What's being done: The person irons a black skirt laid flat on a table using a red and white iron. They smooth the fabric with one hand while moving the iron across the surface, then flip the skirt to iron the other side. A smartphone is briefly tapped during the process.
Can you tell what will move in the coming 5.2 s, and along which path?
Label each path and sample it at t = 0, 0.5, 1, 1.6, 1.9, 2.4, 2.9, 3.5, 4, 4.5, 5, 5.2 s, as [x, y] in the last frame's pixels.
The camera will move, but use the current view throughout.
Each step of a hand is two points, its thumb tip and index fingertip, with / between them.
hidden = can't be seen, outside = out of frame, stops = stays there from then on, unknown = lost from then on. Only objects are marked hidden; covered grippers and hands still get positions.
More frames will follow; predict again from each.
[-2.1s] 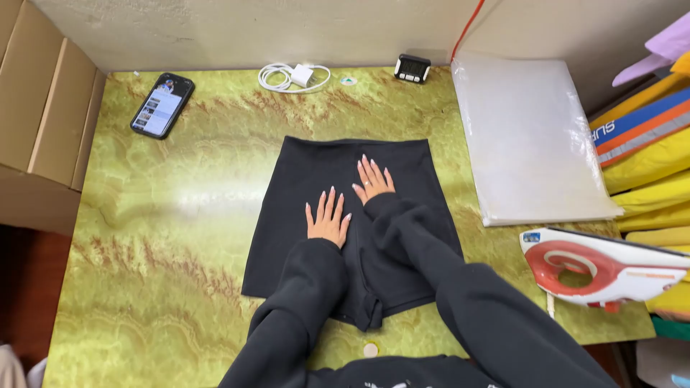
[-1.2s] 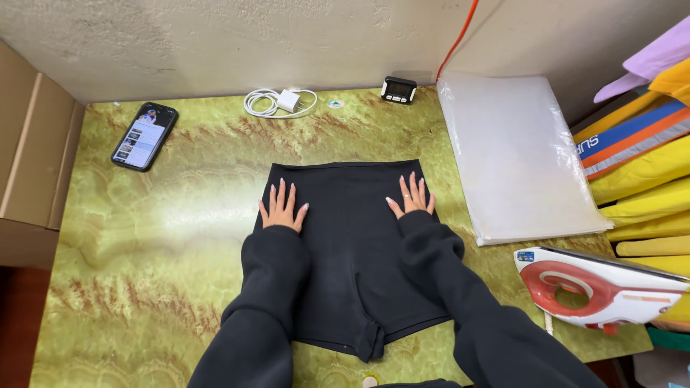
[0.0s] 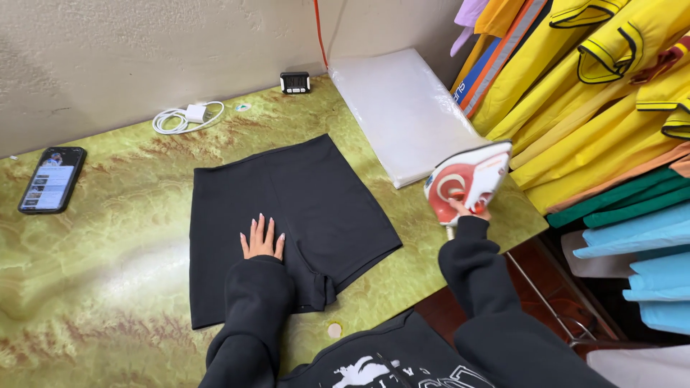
red and white iron: [467, 183] [378, 241] [336, 260] [349, 251] [390, 239] [334, 248] [372, 239] [337, 233] [329, 201] [344, 201] [307, 191] [325, 187]
left hand: [282, 235]/[274, 219] [283, 247]/[273, 229] [302, 240]/[295, 223] [301, 244]/[298, 227] [299, 243]/[296, 227] [293, 239]/[288, 222] [310, 243]/[302, 225] [300, 228]/[292, 213] [302, 225]/[287, 209] [299, 216]/[285, 203] [285, 208]/[278, 191] [286, 208]/[280, 190]
right hand: [449, 201]/[474, 200] [384, 229]/[385, 228] [332, 245]/[338, 250] [346, 235]/[349, 242] [389, 220]/[389, 228] [329, 235]/[335, 240] [369, 222]/[371, 230] [332, 218]/[339, 223] [323, 185]/[330, 194] [339, 181]/[343, 194] [302, 179]/[309, 190] [320, 173]/[326, 185]

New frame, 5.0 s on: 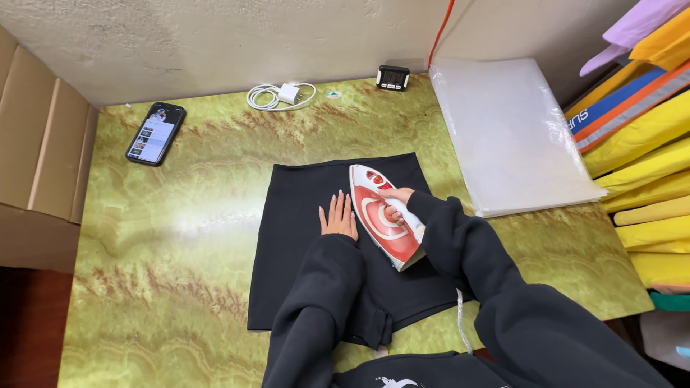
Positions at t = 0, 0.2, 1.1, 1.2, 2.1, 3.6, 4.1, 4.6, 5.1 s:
red and white iron: [385, 214] [403, 213] [386, 233] [395, 232] [414, 255] [367, 276] [406, 267] [429, 260] [388, 277]
black skirt-like shorts: [351, 241] [351, 241] [351, 241] [351, 241] [320, 242] [306, 236] stops
left hand: [351, 215]/[348, 196] [352, 215]/[350, 196] [350, 213]/[346, 193] [360, 215]/[355, 196] [331, 219]/[322, 202] [322, 242]/[309, 224] [327, 253]/[321, 234] [341, 268]/[318, 235] [330, 290]/[308, 246]
right hand: [377, 193]/[381, 205] [396, 189]/[398, 202] [377, 215]/[383, 222] [387, 211]/[392, 221] [405, 238]/[411, 246] [353, 263]/[363, 263] [399, 247]/[404, 255] [420, 245]/[435, 229] [380, 275]/[367, 241]

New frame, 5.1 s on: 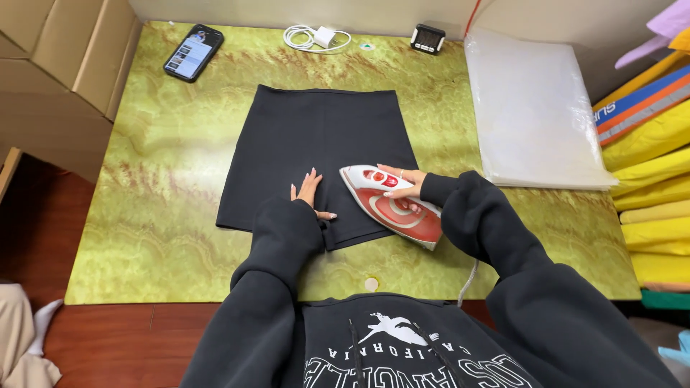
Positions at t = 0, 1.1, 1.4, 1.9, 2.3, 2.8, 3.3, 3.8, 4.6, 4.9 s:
red and white iron: [395, 203] [397, 221] [397, 214] [400, 236] [385, 215] [415, 205] [419, 201] [381, 196] [423, 201] [388, 191]
left hand: [336, 217]/[322, 175] [334, 205]/[335, 186] [332, 203]/[330, 184] [332, 199]/[333, 184] [355, 191]/[339, 177] [368, 208]/[356, 191] [365, 211]/[344, 179] [350, 225]/[337, 176] [351, 246]/[347, 195] [346, 220]/[340, 170]
right hand: [388, 198]/[380, 169] [397, 225]/[385, 210] [394, 210]/[377, 187] [396, 242]/[386, 227] [371, 213]/[371, 184] [403, 198]/[412, 173] [415, 184]/[422, 163] [376, 179]/[378, 155] [421, 180]/[429, 160] [379, 174]/[385, 150]

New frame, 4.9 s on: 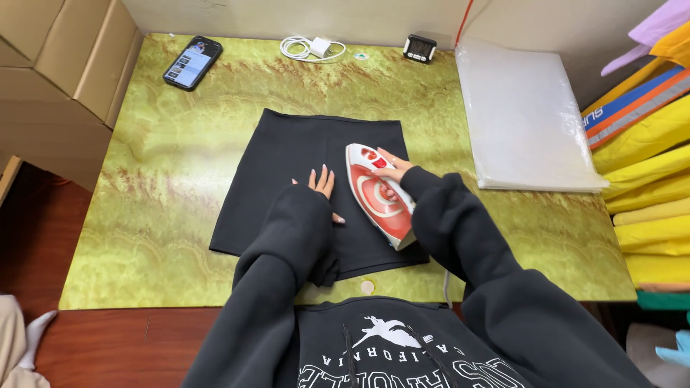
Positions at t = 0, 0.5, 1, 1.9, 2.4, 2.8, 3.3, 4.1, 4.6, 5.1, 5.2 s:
red and white iron: [381, 194] [394, 178] [415, 192] [303, 203] [314, 201] [329, 187] [292, 201] [317, 180] [285, 189] [331, 198] [327, 197]
black skirt-like shorts: [325, 193] [325, 193] [325, 193] [330, 200] [358, 204] [369, 178] stops
left hand: [340, 224]/[333, 174] [340, 226]/[332, 177] [364, 168]/[365, 174] [319, 183]/[307, 188] [338, 177]/[320, 185] [346, 169]/[328, 173] [313, 182]/[296, 190] [340, 162]/[321, 169] [311, 168]/[291, 181] [345, 185]/[334, 192] [346, 185]/[332, 192]
right hand: [371, 177]/[377, 154] [384, 160]/[394, 141] [397, 165]/[409, 167] [375, 200]/[395, 173] [403, 193]/[416, 171] [364, 208]/[360, 188] [362, 217]/[361, 193] [362, 214]/[361, 193] [361, 211]/[360, 191] stops

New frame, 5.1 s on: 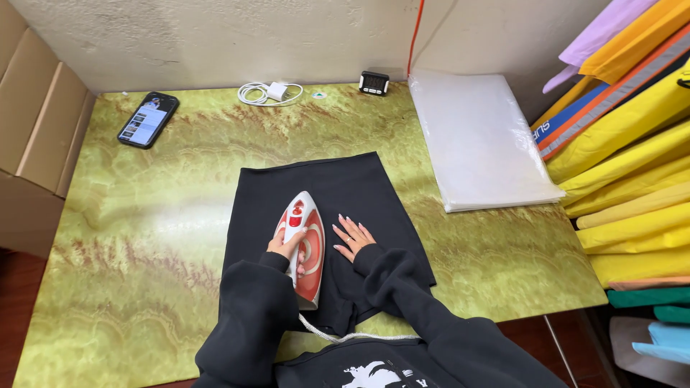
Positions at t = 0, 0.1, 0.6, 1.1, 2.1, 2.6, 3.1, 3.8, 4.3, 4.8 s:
red and white iron: [302, 248] [297, 247] [261, 260] [306, 251] [303, 263] [279, 267] [267, 260] [285, 242] [269, 234] [307, 216]
left hand: [314, 233]/[304, 239] [314, 233]/[303, 240] [280, 242]/[263, 248] [324, 236]/[312, 242] [329, 250]/[313, 256] [303, 252]/[284, 252] [308, 247]/[284, 248] [307, 221]/[293, 231] [288, 215]/[275, 222] [321, 197]/[312, 205]
right hand: [336, 247]/[333, 227] [336, 247]/[332, 227] [335, 247]/[331, 227] [342, 236]/[340, 217] [346, 238]/[345, 220] stops

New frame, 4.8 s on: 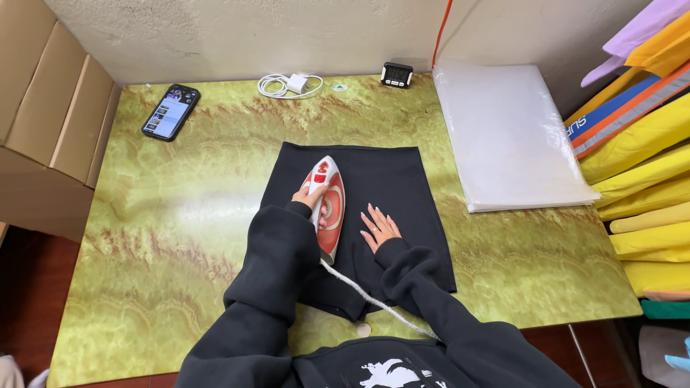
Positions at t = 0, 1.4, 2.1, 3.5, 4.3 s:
red and white iron: [323, 208] [299, 257] [268, 268] [268, 262] [369, 232]
left hand: [339, 189]/[329, 197] [325, 240]/[310, 245] [285, 251]/[269, 249] [275, 244]/[266, 249] [385, 229]/[370, 218]

